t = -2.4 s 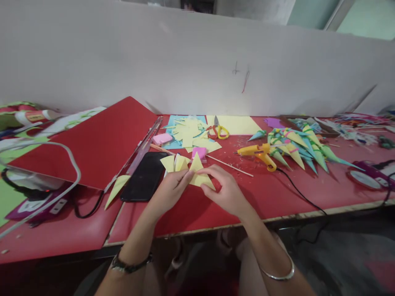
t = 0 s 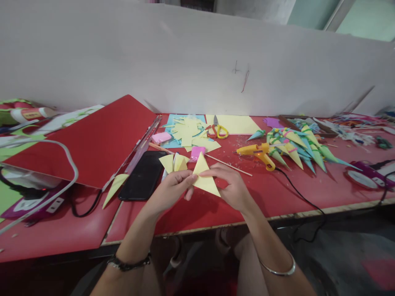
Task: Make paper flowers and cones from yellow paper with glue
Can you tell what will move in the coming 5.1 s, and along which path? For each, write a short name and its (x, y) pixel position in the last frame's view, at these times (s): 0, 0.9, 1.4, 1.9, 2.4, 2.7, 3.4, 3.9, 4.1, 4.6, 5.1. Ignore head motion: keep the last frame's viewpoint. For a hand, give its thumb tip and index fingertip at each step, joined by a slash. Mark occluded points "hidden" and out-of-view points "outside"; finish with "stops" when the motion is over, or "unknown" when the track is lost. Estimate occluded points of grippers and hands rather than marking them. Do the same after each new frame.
folded yellow paper triangle: (204, 176) (205, 169) (205, 168) (201, 171) (195, 180) (193, 181) (209, 174) (209, 168) (206, 168) (205, 179) (205, 179)
yellow paper petal piece: (167, 163) (167, 163) (167, 163) (167, 163) (167, 163) (167, 163) (167, 163) (167, 163) (167, 163) (166, 159) (181, 159)
left hand: (198, 176)/(190, 196) (207, 179)/(201, 195) (205, 177)/(206, 190) (203, 180)/(196, 195) (193, 169)/(187, 189) (189, 167)/(187, 181) (210, 178)/(205, 194) (214, 182)/(207, 197) (212, 181)/(203, 196) (181, 174)/(181, 168) (179, 166)/(179, 166)
right hand: (205, 183)/(198, 178) (208, 174)/(210, 165) (206, 175)/(208, 184) (205, 176)/(212, 190) (197, 183)/(204, 196) (195, 187)/(201, 200) (214, 168)/(215, 181) (213, 167)/(212, 176) (210, 170)/(210, 177) (211, 172)/(209, 179) (213, 174)/(210, 173)

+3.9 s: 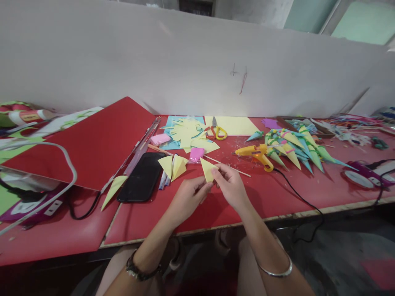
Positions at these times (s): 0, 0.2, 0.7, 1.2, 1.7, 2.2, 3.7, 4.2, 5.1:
folded yellow paper triangle: (207, 169) (205, 170) (204, 180) stops
yellow paper petal piece: (166, 165) (166, 165) (165, 160) (180, 160) (187, 163) (194, 167) (192, 170) (187, 172) (200, 175)
thin wooden stick: (227, 166) (227, 166) (227, 166) (227, 166) (227, 165) (227, 165) (226, 166) (219, 175) (227, 179)
left hand: (213, 183)/(206, 198) (211, 182)/(202, 197) (180, 176)/(180, 169) (178, 168)/(178, 167) (189, 170)/(185, 174) (193, 174)/(187, 179) (193, 174)/(191, 183) (195, 178)/(186, 184) (202, 182)/(194, 194)
right hand: (212, 168)/(211, 177) (209, 171)/(209, 178) (210, 173)/(208, 180) (212, 176)/(209, 174) (230, 174)/(224, 164) (223, 175)/(226, 164) (230, 171)/(221, 168) (212, 178)/(207, 172) (204, 182)/(207, 189)

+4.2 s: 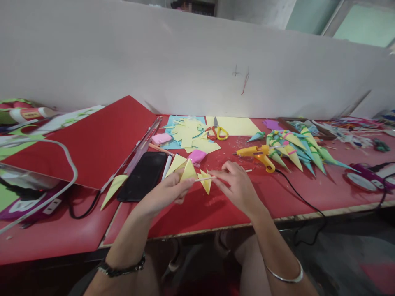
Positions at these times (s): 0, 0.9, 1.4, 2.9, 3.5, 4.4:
yellow paper petal piece: (189, 172) (201, 175) (202, 177) (207, 180) (208, 183) (209, 184)
thin wooden stick: (221, 175) (230, 179) (228, 179) (225, 184) (224, 185) (229, 188)
left hand: (197, 178)/(187, 184) (203, 183)/(195, 194) (200, 182)/(194, 196) (198, 190)/(195, 189) (200, 192)/(198, 194) (206, 188)/(193, 217)
right hand: (213, 179)/(208, 173) (205, 182)/(208, 190) (206, 184)/(207, 186) (206, 184)/(207, 191) (206, 188)/(202, 191) (205, 190)/(204, 196)

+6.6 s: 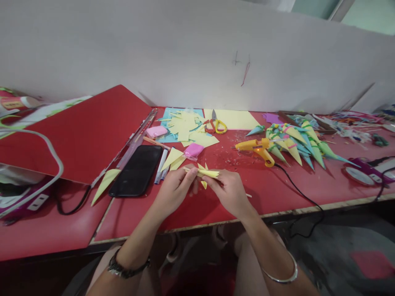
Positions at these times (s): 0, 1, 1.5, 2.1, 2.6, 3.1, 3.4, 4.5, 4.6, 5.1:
yellow paper petal piece: (209, 173) (198, 180) (203, 179) (196, 180) (198, 181) (192, 179) (191, 183) (195, 176) (193, 180) (194, 176)
thin wooden stick: (219, 181) (220, 190) (210, 191) (209, 194) (212, 203) (206, 197) (209, 201) (210, 197) stops
left hand: (197, 169)/(196, 193) (194, 164)/(186, 187) (193, 172)/(192, 178) (192, 166)/(186, 177) (191, 169)/(196, 182) (188, 165)/(181, 185) (187, 167)/(191, 184) (190, 166)/(197, 172) (188, 171)/(196, 179) (190, 164)/(196, 175)
right hand: (203, 177)/(196, 177) (204, 180)/(196, 180) (197, 183)/(194, 190) (202, 182)/(195, 179) (195, 183)/(190, 198) (195, 185)/(193, 181) (193, 187)/(191, 203) (198, 183)/(198, 197) (196, 187)/(198, 203) (196, 183)/(197, 195)

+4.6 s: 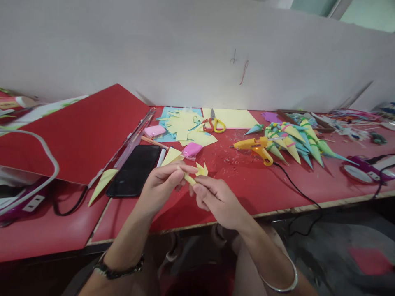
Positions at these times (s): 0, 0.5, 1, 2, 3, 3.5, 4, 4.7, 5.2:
folded yellow paper triangle: (202, 170) (202, 170) (202, 170) (202, 170) (202, 170) (201, 174) (200, 169) (188, 158) (199, 166)
yellow paper petal piece: (191, 180) (192, 176) (193, 177) (192, 177) (216, 160) (210, 159) (221, 170) stops
thin wooden stick: (207, 198) (208, 197) (208, 197) (209, 199) (226, 168) (224, 166) (233, 161) (239, 167) (220, 170)
left hand: (185, 171)/(193, 179) (187, 163)/(194, 174) (189, 163)/(194, 175) (187, 164)/(194, 174) (193, 167)/(195, 165) (203, 179)/(196, 173) (196, 179)/(195, 180) (184, 168)/(184, 168) (197, 173)/(191, 178)
right hand: (193, 187)/(196, 203) (194, 182)/(195, 195) (195, 182)/(196, 191) (193, 185)/(200, 197) (219, 170)/(219, 153) (220, 164)/(215, 156) (230, 159)/(222, 157) (231, 163)/(224, 159) (208, 171)/(204, 162)

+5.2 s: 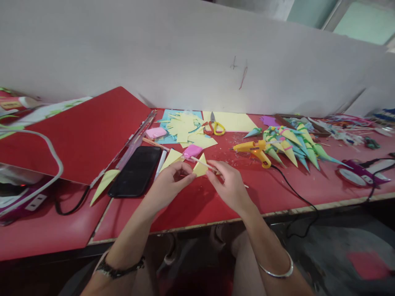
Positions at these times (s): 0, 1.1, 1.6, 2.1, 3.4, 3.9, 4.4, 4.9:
folded yellow paper triangle: (201, 167) (201, 173) (192, 163) (200, 167) (187, 159) (195, 164) (202, 166) (204, 167)
left hand: (198, 174)/(192, 178) (202, 177)/(199, 187) (193, 166)/(191, 163) (198, 171)/(198, 169) (186, 162)/(186, 167) (191, 163)/(192, 172) (196, 164)/(202, 169) (198, 169)/(205, 171)
right hand: (209, 172)/(205, 163) (213, 169)/(206, 169) (220, 166)/(209, 162) (214, 168)/(208, 171) (213, 174)/(207, 168) (207, 171)/(202, 171) (203, 174)/(202, 183) (203, 174)/(202, 179)

